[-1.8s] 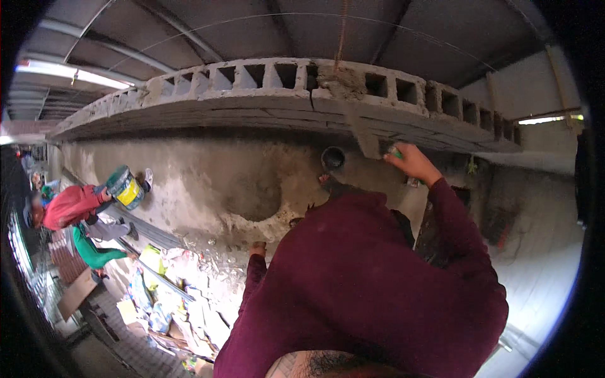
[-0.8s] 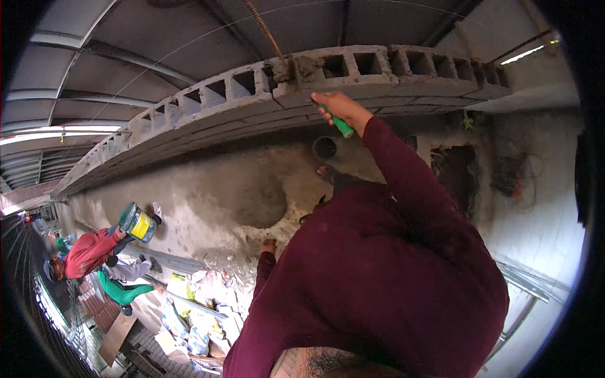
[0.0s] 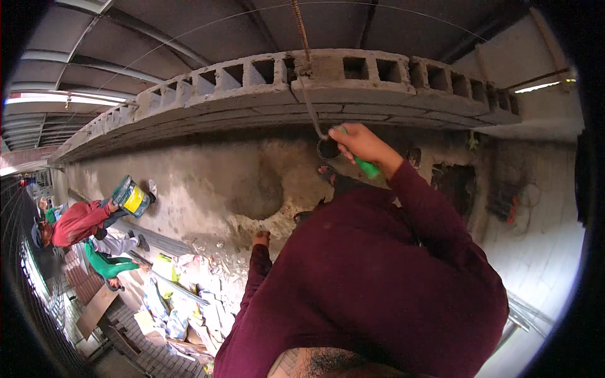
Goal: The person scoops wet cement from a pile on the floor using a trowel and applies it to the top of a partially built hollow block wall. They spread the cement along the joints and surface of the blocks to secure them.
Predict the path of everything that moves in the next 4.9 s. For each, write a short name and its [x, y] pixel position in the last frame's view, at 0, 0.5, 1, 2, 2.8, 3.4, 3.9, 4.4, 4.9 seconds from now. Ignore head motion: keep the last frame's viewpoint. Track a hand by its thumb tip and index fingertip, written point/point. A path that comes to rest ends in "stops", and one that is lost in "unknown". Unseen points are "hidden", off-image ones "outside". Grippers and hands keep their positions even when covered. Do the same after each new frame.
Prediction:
green-handled trowel: [320, 130] [317, 98] [294, 95] [344, 102] [395, 111] [364, 110] [324, 114] [379, 106] [355, 120]
left hand: [269, 233]/[267, 233] [272, 236]/[272, 239] [264, 226]/[264, 227] [267, 225]/[267, 227] outside outside outside outside outside
right hand: [333, 133]/[339, 144] [322, 99]/[322, 106] [299, 101]/[300, 106] [358, 105]/[361, 114] [400, 126]/[397, 132] [376, 121]/[373, 122] [336, 119]/[336, 124] [384, 118]/[382, 125] [366, 132]/[366, 139]

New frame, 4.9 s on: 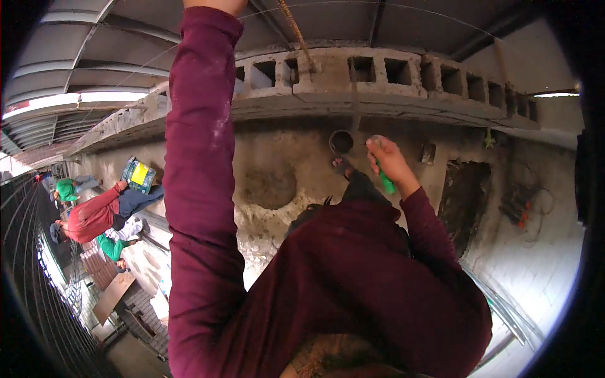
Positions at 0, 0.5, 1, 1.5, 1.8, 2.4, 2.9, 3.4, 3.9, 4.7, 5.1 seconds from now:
green-handled trowel: [358, 129] [337, 153] [340, 151] [343, 155] [343, 157] [342, 160] [343, 160] [317, 179] [294, 176] [295, 188] [298, 178]
left hand: outside outside outside outside outside outside [253, 133]/[244, 127] [284, 238]/[279, 238] [301, 245]/[295, 245] [309, 250]/[308, 250] [311, 247]/[311, 248]
right hand: [369, 142]/[370, 148] [354, 163]/[357, 165] [356, 162]/[357, 163] [360, 166]/[363, 167] [361, 167]/[367, 172] [359, 172]/[364, 175] [358, 176]/[366, 176] [326, 182]/[337, 174] [299, 184]/[303, 178] [294, 193]/[298, 190] [301, 183]/[305, 179]

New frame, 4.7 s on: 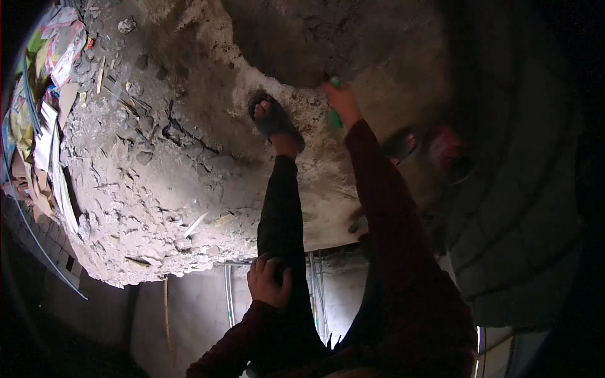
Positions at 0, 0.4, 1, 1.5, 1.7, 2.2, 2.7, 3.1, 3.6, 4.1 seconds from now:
green-handled trowel: [332, 81] [354, 78] [364, 88] [339, 58] [344, 55] [435, 123] [489, 293] [442, 361] [452, 355] [474, 328]
left hand: [289, 271]/[278, 260] [293, 264]/[283, 253] [291, 267]/[280, 258] [287, 270]/[279, 261] [287, 269]/[278, 264] [306, 245]/[290, 233] [339, 264]/[321, 245] [322, 219]/[303, 190] [456, 221]/[449, 200] [489, 245]/[485, 222]
right hand: [323, 85]/[326, 84] [349, 91]/[358, 92] [371, 99]/[374, 102] [335, 63]/[343, 74] [339, 61]/[345, 68] [426, 159]/[424, 154] [467, 312]/[469, 303] [429, 366]/[421, 367] [450, 354]/[446, 358] [482, 325]/[483, 323]

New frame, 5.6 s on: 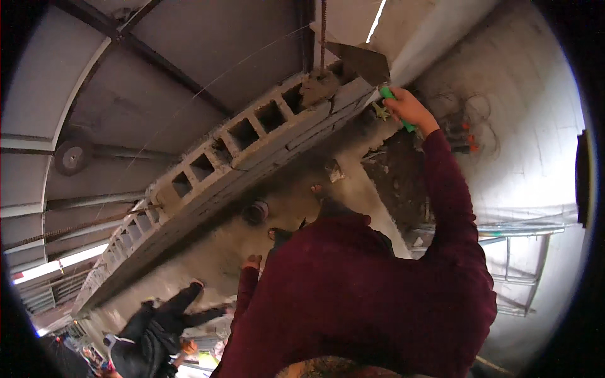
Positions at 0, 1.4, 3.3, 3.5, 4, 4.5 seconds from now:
green-handled trowel: [374, 76] [362, 72] [361, 79] [330, 81] [347, 66] [362, 125]
left hand: [260, 257]/[260, 257] [268, 254]/[266, 259] stops
right hand: [385, 101]/[386, 101] [379, 91]/[382, 89] [399, 90]/[382, 76] [359, 82]/[345, 75] [384, 57]/[364, 50] [351, 155]/[351, 157]

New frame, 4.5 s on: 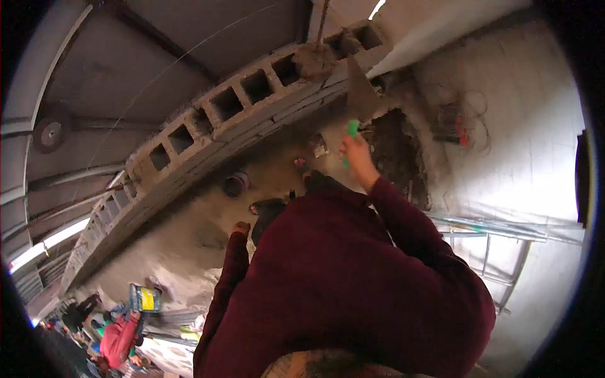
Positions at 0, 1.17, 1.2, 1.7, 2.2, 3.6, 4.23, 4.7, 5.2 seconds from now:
green-handled trowel: [360, 106] [387, 84] [387, 79] [373, 49] [381, 91] [374, 64] [375, 85] [307, 95] [294, 94]
left hand: [248, 228]/[246, 230] [243, 230]/[243, 231] [244, 231]/[244, 232] [257, 237]/[257, 238] [259, 223]/[256, 225] [245, 223]/[244, 222] [257, 234]/[255, 235] [242, 220]/[242, 219] [237, 244]/[238, 245]
right hand: [345, 136]/[344, 138] [384, 119]/[386, 115] [386, 113]/[389, 109] [387, 66]/[392, 71] [394, 102]/[393, 110] [388, 77]/[397, 79] [383, 97]/[391, 104] [315, 109]/[317, 122] [295, 106]/[305, 118]

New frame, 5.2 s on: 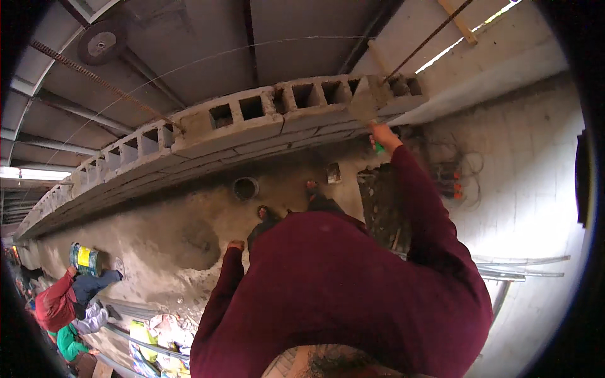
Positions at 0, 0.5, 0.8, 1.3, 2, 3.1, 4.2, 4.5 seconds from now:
green-handled trowel: [367, 112] [413, 127] [409, 104] [428, 120] [296, 201] [235, 232] [209, 257] [199, 252]
left hand: [243, 245]/[242, 247] [223, 233]/[224, 232] [233, 247]/[233, 246] [265, 247]/[266, 250] [256, 256]/[252, 255] [271, 288]/[271, 287] [274, 276]/[269, 282] [272, 275]/[268, 280]
right hand: [366, 121]/[368, 134] [418, 137]/[426, 141] [418, 116]/[422, 118] [429, 141]/[430, 138] [311, 208]/[310, 214] [237, 234]/[236, 227] [211, 261]/[215, 254] [198, 250]/[203, 250]

